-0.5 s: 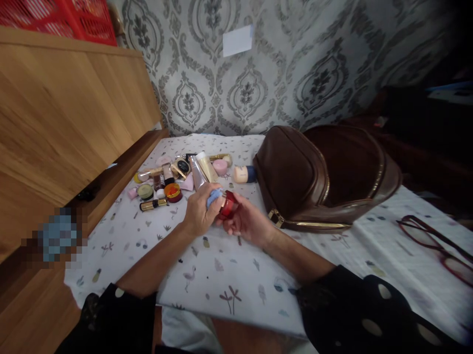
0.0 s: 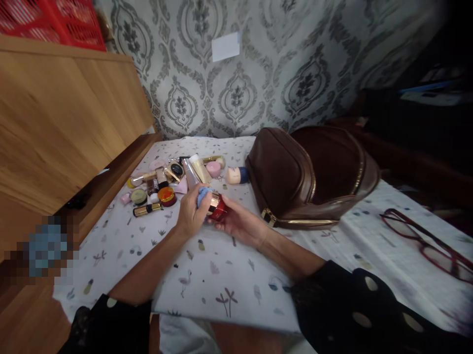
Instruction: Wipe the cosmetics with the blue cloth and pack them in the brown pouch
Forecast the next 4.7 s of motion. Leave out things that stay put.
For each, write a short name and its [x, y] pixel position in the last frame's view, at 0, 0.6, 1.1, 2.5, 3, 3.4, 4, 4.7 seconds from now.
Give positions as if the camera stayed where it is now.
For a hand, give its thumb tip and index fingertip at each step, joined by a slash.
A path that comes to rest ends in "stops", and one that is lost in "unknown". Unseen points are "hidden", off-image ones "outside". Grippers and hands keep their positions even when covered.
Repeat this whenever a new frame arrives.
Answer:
blue cloth: [202, 196] [215, 206] [213, 208] [214, 201] [223, 208] [221, 211] [205, 198] [219, 207]
red jar with gold lid: [217, 206] [224, 209] [223, 216] [228, 207] [238, 209] [233, 208] [228, 209] [237, 204]
left hand: [210, 191]/[213, 194] [221, 201]/[223, 194] [222, 206]/[223, 199] [222, 201]/[220, 199] [229, 210]/[234, 197] [230, 210]/[231, 197] [212, 192]/[208, 188] [225, 209]/[228, 198]
right hand: [219, 193]/[207, 202] [219, 195]/[216, 201] [221, 194]/[213, 215] [232, 205]/[234, 201] [223, 219]/[232, 204] [227, 216]/[230, 200] [227, 217]/[227, 200] [232, 212]/[230, 191]

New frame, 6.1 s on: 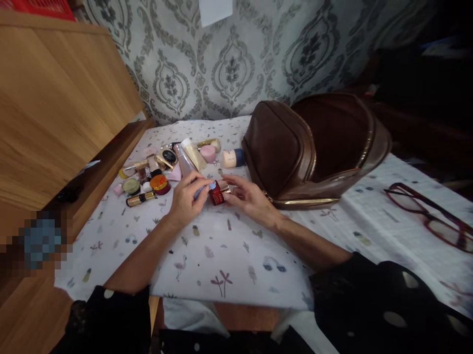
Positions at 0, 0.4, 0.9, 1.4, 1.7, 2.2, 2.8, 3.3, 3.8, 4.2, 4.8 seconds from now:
red jar with gold lid: [220, 193] [218, 193] [220, 190] [219, 188] [219, 189] [221, 190] [219, 195] [220, 190] [222, 187] [223, 184] [223, 183]
left hand: [207, 185]/[215, 183] [209, 190]/[217, 190] [211, 191]/[218, 187] [210, 189]/[217, 186] [210, 188]/[217, 185] [212, 190]/[219, 187] [210, 187]/[218, 184] [215, 191]/[218, 184] [212, 192]/[220, 188] [213, 190]/[218, 188] [208, 187]/[213, 184]
right hand: [221, 194]/[217, 177] [220, 195]/[216, 178] [221, 187]/[219, 181] [220, 198]/[221, 178] [219, 192]/[222, 182] [220, 188]/[226, 186] [219, 189]/[222, 188] [217, 193]/[220, 176] [219, 188]/[222, 178] [222, 182]/[225, 179] [227, 176]/[223, 184]

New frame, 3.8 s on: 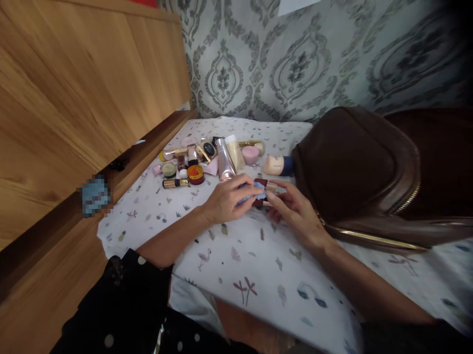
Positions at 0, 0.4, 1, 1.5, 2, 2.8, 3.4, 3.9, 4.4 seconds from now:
blue cloth: [253, 193] [253, 193] [255, 185] [258, 182] [256, 185] [239, 206] [241, 212] [235, 211] [236, 208]
red jar with gold lid: [265, 193] [267, 190] [270, 189] [271, 187] [273, 184] [262, 194] [259, 194] [258, 197] hidden
left hand: [254, 195]/[264, 193] [257, 194]/[262, 192] [252, 188]/[258, 187] [253, 189]/[259, 186] [254, 190]/[259, 187] [245, 178]/[253, 176] [257, 187]/[261, 178] [252, 183]/[253, 180] [252, 181]/[250, 177]
right hand: [264, 193]/[265, 183] [270, 187]/[268, 185] [280, 182]/[267, 190] [275, 184]/[267, 188] [276, 183]/[266, 183] [265, 190]/[258, 190] [252, 205]/[268, 183] [251, 206]/[268, 192] unknown

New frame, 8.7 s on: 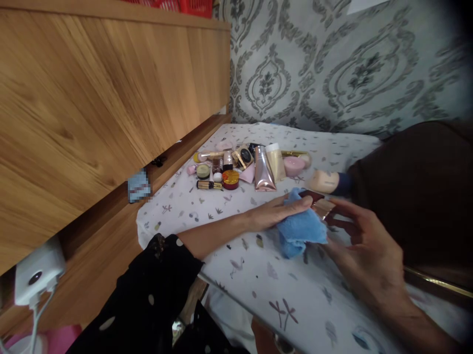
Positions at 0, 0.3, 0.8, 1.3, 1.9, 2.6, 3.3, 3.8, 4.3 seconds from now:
blue cloth: [300, 227] [301, 226] [300, 233] [358, 220] outside [467, 250] [469, 254] outside outside
red jar with gold lid: [316, 205] [320, 207] [332, 209] hidden outside hidden hidden hidden hidden
brown leather pouch: [418, 197] [418, 197] [418, 197] [418, 197] outside outside outside outside outside
left hand: [314, 198]/[316, 216] [327, 215]/[317, 209] [332, 236]/[318, 205] [361, 208]/[426, 193] [447, 200]/outside [442, 215]/outside [430, 217]/outside [438, 218]/outside [422, 219]/outside
right hand: [309, 225]/[327, 201] [312, 226]/[325, 203] [350, 220]/[331, 200] unknown

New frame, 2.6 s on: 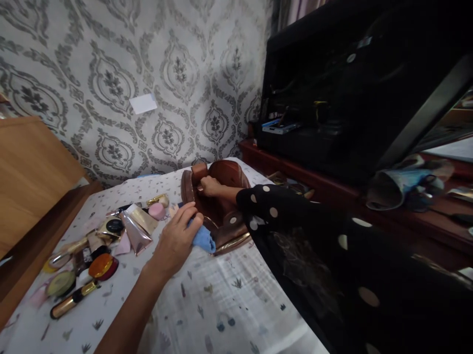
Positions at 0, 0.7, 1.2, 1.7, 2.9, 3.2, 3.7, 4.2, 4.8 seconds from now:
blue cloth: [202, 238] [204, 239] [207, 239] [204, 235] [204, 235] [180, 254] [159, 277] [136, 242] [132, 215]
left hand: [191, 226]/[205, 218] [191, 228]/[206, 219] [192, 228]/[205, 220] [190, 231]/[207, 217] [186, 237]/[208, 210] [180, 245]/[184, 228] [154, 250]/[165, 247] [122, 234]/[123, 228] [138, 209]/[133, 204]
right hand: [198, 193]/[201, 188] [199, 194]/[203, 190] [200, 195]/[204, 190] [199, 195]/[203, 189] [204, 192]/[206, 194] [199, 237]/[190, 206] [167, 294]/[155, 288] [151, 266]/[155, 252] [159, 254]/[162, 248]

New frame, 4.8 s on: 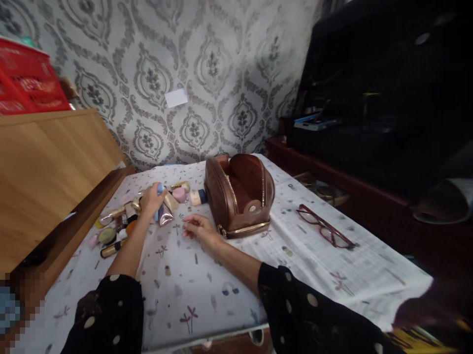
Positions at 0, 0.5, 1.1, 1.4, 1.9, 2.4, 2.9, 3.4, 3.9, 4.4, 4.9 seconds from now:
blue cloth: [160, 194] [164, 210] [171, 237] [171, 238] [170, 240] [170, 237] [171, 237] [171, 237] [173, 237] [179, 225] [172, 249]
cream tube with white cap: [170, 201] [175, 209] [182, 222] [181, 226] [182, 226] [183, 221] [184, 217] [183, 216] [187, 214] [191, 224] [188, 239]
right hand: [181, 225]/[183, 222] [181, 223]/[184, 219] [180, 221]/[181, 221] [179, 224]/[180, 226] [180, 225]/[181, 227] [192, 215]/[186, 216] [188, 214]/[189, 214] [192, 207]/[189, 213] [185, 219]/[189, 214] [191, 209]/[185, 214] [177, 224]/[181, 235]

